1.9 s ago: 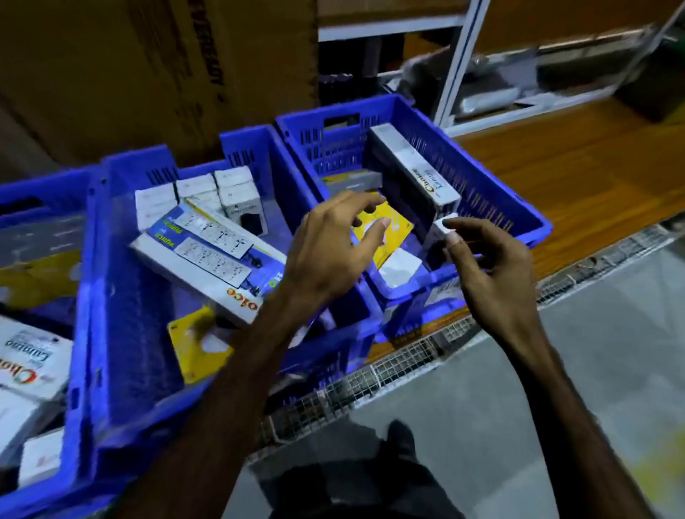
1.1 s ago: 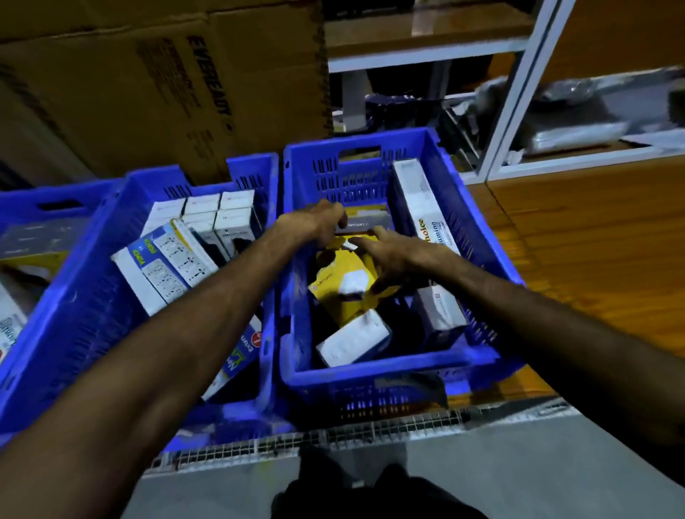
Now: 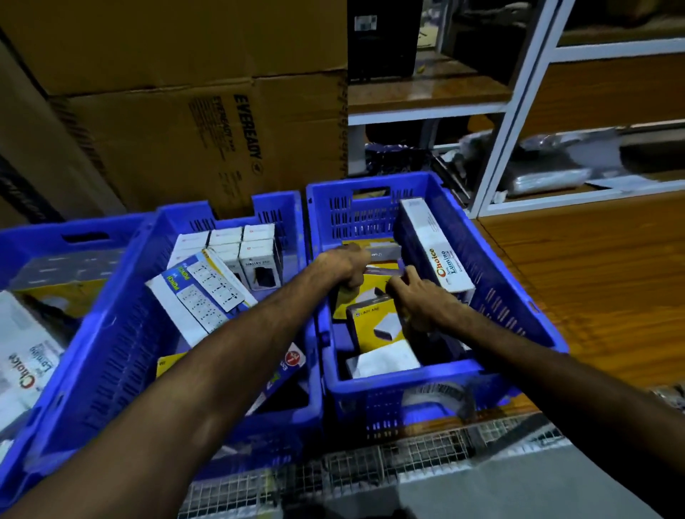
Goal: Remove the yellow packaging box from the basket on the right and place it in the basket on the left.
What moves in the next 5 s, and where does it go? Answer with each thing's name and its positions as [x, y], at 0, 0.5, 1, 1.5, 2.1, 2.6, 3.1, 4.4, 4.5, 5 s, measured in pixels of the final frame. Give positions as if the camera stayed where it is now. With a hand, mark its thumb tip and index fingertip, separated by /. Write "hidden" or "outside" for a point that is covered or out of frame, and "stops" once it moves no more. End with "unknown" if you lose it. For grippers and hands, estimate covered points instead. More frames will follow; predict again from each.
slim yellow box: [363, 291] [364, 229] [207, 220] outside outside [41, 318] hidden hidden hidden hidden
slim yellow box: [378, 323] [386, 291] [338, 256] [185, 332] [129, 352] [117, 333] [28, 275] hidden hidden hidden
long white and blue Choice box: [26, 353] [26, 353] [26, 353] [26, 353] [26, 353] [26, 353] [23, 349] outside outside [92, 268]
left hand: [353, 281]/[355, 274] [339, 239]/[329, 216] [194, 251]/[201, 249] outside outside [26, 305]/[24, 313] outside outside outside outside
right hand: [409, 310]/[397, 286] [384, 280]/[395, 253] [365, 249]/[371, 258] [192, 324]/[211, 303] [124, 321]/[144, 308] [110, 309]/[124, 303] [23, 252]/[43, 250] outside outside [149, 303]/[151, 295]

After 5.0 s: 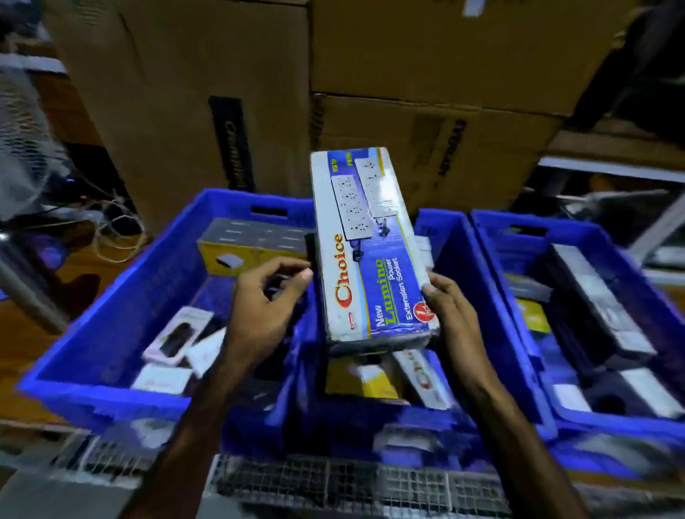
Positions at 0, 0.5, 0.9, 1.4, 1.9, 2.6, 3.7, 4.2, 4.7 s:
long white and blue Choice box: [369, 248] [634, 283] [569, 288] [550, 296] stops
small white charger box: [572, 397] [572, 397] [572, 397] [572, 397] [580, 401] [641, 335] [359, 259] [344, 310] [344, 310]
small white charger box: [642, 393] [642, 393] [642, 393] [642, 393] [628, 397] outside [427, 292] stops
long white and blue Choice box: [423, 377] [423, 377] [423, 377] [423, 377] [423, 377] [423, 377] [423, 377] [408, 331] [438, 304]
left hand: [307, 273]/[311, 270] [496, 310]/[495, 307] [547, 333]/[551, 329] [608, 371]/[597, 352] [562, 404]/[555, 384] [635, 354]/[598, 303] [368, 267]/[326, 230] [360, 283]/[357, 275] [384, 298]/[384, 299]
right hand: [419, 291]/[414, 284] [682, 313]/[668, 319] [614, 307]/[616, 312] [666, 355]/[646, 330] [659, 410]/[608, 362] outside [462, 288]/[462, 256] [402, 346]/[435, 312] [443, 306]/[464, 297]

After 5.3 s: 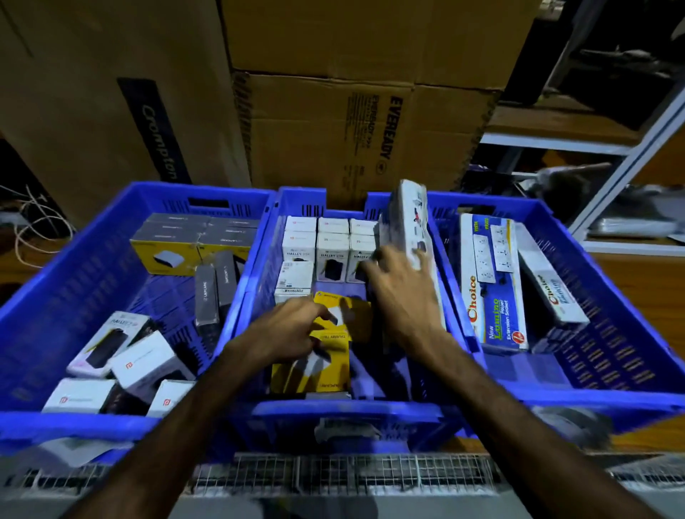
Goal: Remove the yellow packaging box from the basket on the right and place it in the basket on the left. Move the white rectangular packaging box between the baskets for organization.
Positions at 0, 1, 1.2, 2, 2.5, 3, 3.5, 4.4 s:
long white and blue Choice box: [412, 251] [404, 281] stops
yellow box with grey sides: [316, 364] [325, 371] [329, 368] [313, 298] [122, 290] [142, 269] [133, 270] [133, 270]
slim yellow box: [346, 316] [331, 318] [333, 316] [334, 250] [217, 250] [183, 273] [163, 283] [163, 283]
small white charger box: [109, 344] [109, 344] [109, 344] [109, 344] [109, 344] [109, 344] [112, 344] [113, 323]
small white charger box: [150, 366] [150, 366] [150, 366] [150, 366] [150, 366] [150, 366] [150, 366] [124, 325]
left hand: [321, 341]/[329, 318] [323, 338]/[315, 331] [313, 358]/[316, 334] [282, 316]/[282, 283] [100, 324]/[93, 282] [120, 254]/[112, 246] [112, 322]/[100, 306] [98, 336]/[85, 292]
right hand: [366, 292]/[368, 269] [346, 341]/[341, 284] [344, 329]/[351, 292] [344, 260]/[355, 249] [215, 249]/[240, 249] [193, 250]/[205, 235] [193, 333]/[174, 319] [133, 338]/[132, 285]

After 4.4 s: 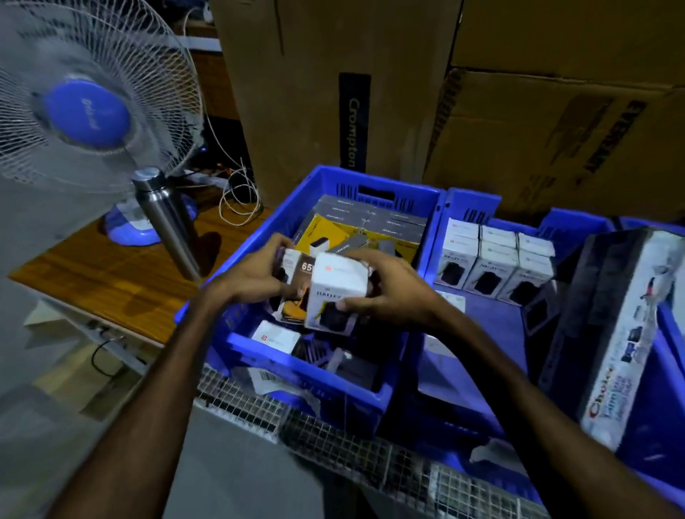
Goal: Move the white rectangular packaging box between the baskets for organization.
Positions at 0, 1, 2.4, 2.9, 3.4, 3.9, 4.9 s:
small white charger box: [293, 285] [492, 306] [495, 325] stops
small white charger box: [336, 292] [507, 379] stops
small white charger box: [276, 337] [276, 337] [290, 316] [288, 272] [442, 256] [481, 281] [471, 278]
small white charger box: [352, 368] [352, 368] hidden [324, 329] [530, 337] [467, 355] [461, 341]
left hand: [295, 294]/[292, 255] [489, 288]/[489, 262] [291, 329]/[281, 304] [295, 275]/[280, 272] [448, 262]/[437, 250] [508, 290]/[489, 265] [492, 347]/[483, 344]
right hand: [340, 305]/[340, 258] [522, 331]/[523, 304] unknown

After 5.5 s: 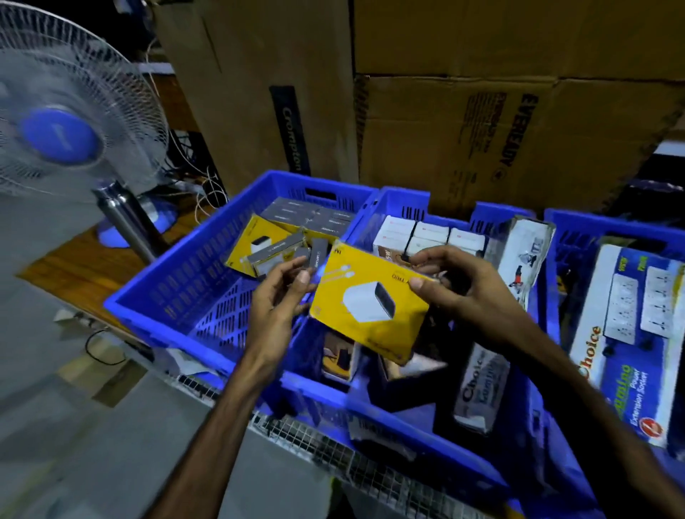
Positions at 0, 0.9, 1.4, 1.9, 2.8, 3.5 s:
long white and blue Choice box: [632, 337] [632, 337] [632, 337] [632, 337] [602, 324] [657, 388]
yellow box with grey sides: [370, 302] [234, 325] [210, 332] stops
left hand: [307, 275]/[309, 262] [232, 272]/[229, 266] [342, 298]/[345, 286] [535, 381]/[541, 364] [660, 375]/[660, 366] [635, 328]/[647, 325]
right hand: [412, 282]/[410, 265] [313, 306]/[308, 301] [369, 323]/[361, 314] [562, 369]/[555, 357] [596, 369]/[632, 369] outside

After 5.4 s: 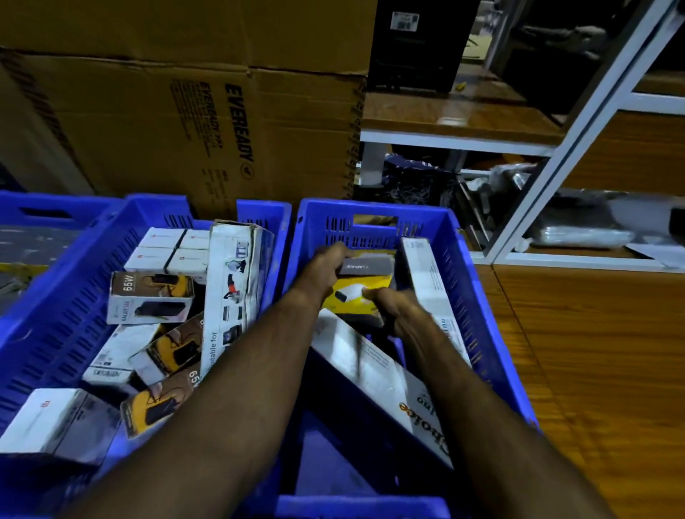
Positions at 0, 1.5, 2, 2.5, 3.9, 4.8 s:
long white and blue Choice box: [233, 291] [233, 291] [233, 291] [233, 291] [232, 170] [354, 295]
yellow box with grey sides: [364, 264] outside outside outside outside hidden
yellow box with grey sides: [355, 299] outside outside outside outside hidden
left hand: [354, 255]/[355, 262] outside outside [145, 331]/[148, 285] [161, 134]/[173, 120] [242, 318]/[254, 307]
right hand: [360, 290]/[370, 293] outside outside [197, 325]/[194, 313] [283, 306]/[302, 260] [407, 294]/[410, 318]

